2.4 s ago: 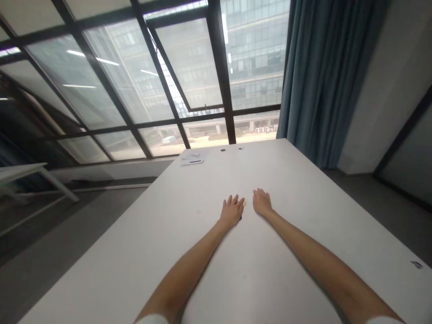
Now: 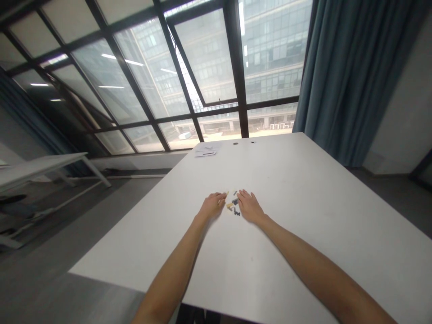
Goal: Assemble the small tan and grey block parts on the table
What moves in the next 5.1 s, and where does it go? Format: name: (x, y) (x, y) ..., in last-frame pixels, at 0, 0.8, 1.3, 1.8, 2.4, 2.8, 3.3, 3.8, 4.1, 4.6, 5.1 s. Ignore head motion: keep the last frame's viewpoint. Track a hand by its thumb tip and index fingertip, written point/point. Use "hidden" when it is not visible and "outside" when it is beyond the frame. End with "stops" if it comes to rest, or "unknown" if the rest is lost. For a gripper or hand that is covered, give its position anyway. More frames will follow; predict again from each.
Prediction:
pile of small tan and grey block parts: (232, 204) (234, 205) (229, 204) (230, 204) (232, 205) (223, 201) (228, 202) (234, 203) (237, 203) (214, 206) (212, 205)
left hand: (223, 200)/(227, 196) (238, 210)/(241, 199) (227, 199)/(228, 198) (230, 198)/(232, 196) (226, 195)/(229, 194) (253, 215)/(258, 204) (234, 197)/(234, 190) (236, 203)/(236, 199) (232, 208)/(233, 200) (244, 206)/(245, 196) (217, 197)/(216, 191)
right hand: (240, 201)/(236, 195) (252, 197)/(245, 193) (249, 198)/(243, 195) (247, 197)/(242, 194) (247, 199)/(242, 192) (260, 188)/(257, 180) (259, 184)/(258, 178) (257, 184)/(254, 180) stops

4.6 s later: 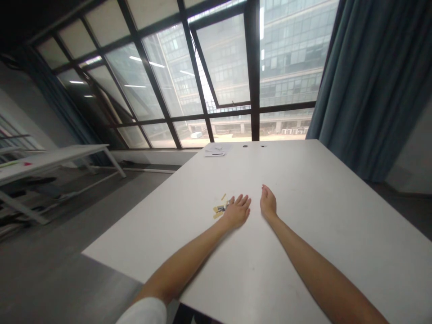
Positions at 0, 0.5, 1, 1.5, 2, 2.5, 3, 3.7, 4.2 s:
flat tan block plate: (218, 215) (218, 215) (218, 215) (218, 215) (218, 215) (213, 217) (209, 218) (236, 210) (243, 205)
left hand: (250, 210)/(252, 200) (224, 198)/(223, 192) (226, 200)/(228, 192) (253, 211)/(255, 202) (254, 214)/(258, 205) (222, 209)/(222, 210) (208, 220)/(207, 212) (236, 210)/(236, 210) (242, 206)/(241, 207)
right hand: (265, 188)/(263, 185) (263, 188)/(260, 185) (263, 188)/(260, 185) (264, 188)/(260, 185) (261, 192)/(258, 190) (261, 193)/(258, 191) (263, 194)/(260, 191) (261, 194)/(258, 193) (256, 197)/(253, 195)

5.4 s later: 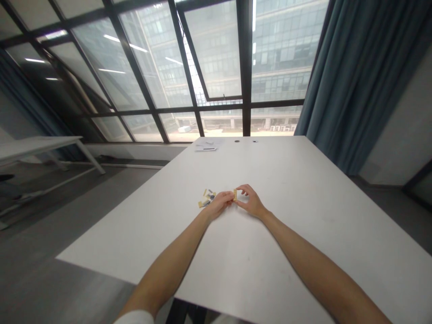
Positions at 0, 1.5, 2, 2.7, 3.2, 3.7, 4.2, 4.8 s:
flat tan block plate: (235, 195) (261, 200) stops
left hand: (236, 195)/(235, 200) (261, 207)/(261, 198) (261, 208)/(261, 200) (261, 206)/(260, 199) stops
right hand: (236, 201)/(236, 191) (262, 206)/(261, 197) stops

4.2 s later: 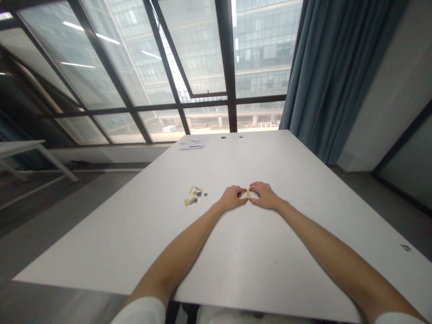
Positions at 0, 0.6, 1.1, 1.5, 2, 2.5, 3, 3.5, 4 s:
left hand: (247, 199)/(248, 194) (246, 199)/(247, 195) (245, 199)/(247, 195) (246, 198)/(248, 194) (245, 198)/(247, 195) (246, 199)/(247, 196) (240, 193)/(244, 192) stops
right hand: (250, 199)/(249, 192) (251, 198)/(249, 192) (251, 198)/(249, 191) (251, 197)/(249, 191) (251, 198)/(249, 191) (251, 198)/(248, 191) (256, 191)/(252, 193) stops

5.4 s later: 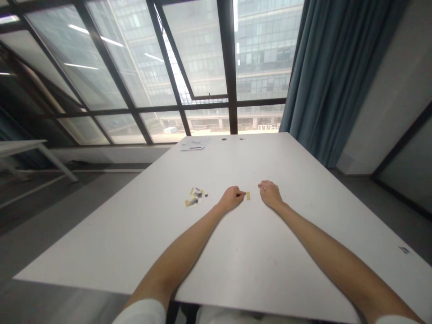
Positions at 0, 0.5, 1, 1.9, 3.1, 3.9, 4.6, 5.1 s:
narrow tan block strip: (192, 191) (192, 191) (192, 191) hidden (197, 187) (247, 189) (249, 190) (250, 191)
right hand: (262, 187)/(258, 187) (261, 189)/(258, 186) (261, 189)/(258, 187) (262, 190)/(259, 187) (262, 190)/(259, 187) (248, 196)/(245, 184) (249, 196)/(248, 186) (250, 197)/(250, 188)

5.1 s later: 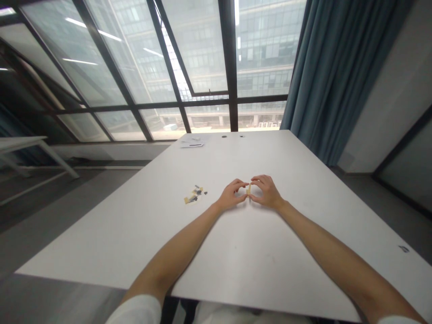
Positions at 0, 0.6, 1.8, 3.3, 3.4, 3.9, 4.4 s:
left hand: (247, 196)/(250, 185) (247, 193)/(248, 184) (247, 199)/(245, 195) stops
right hand: (250, 195)/(250, 186) (251, 193)/(252, 185) (252, 197)/(251, 191) (255, 192)/(251, 193) stops

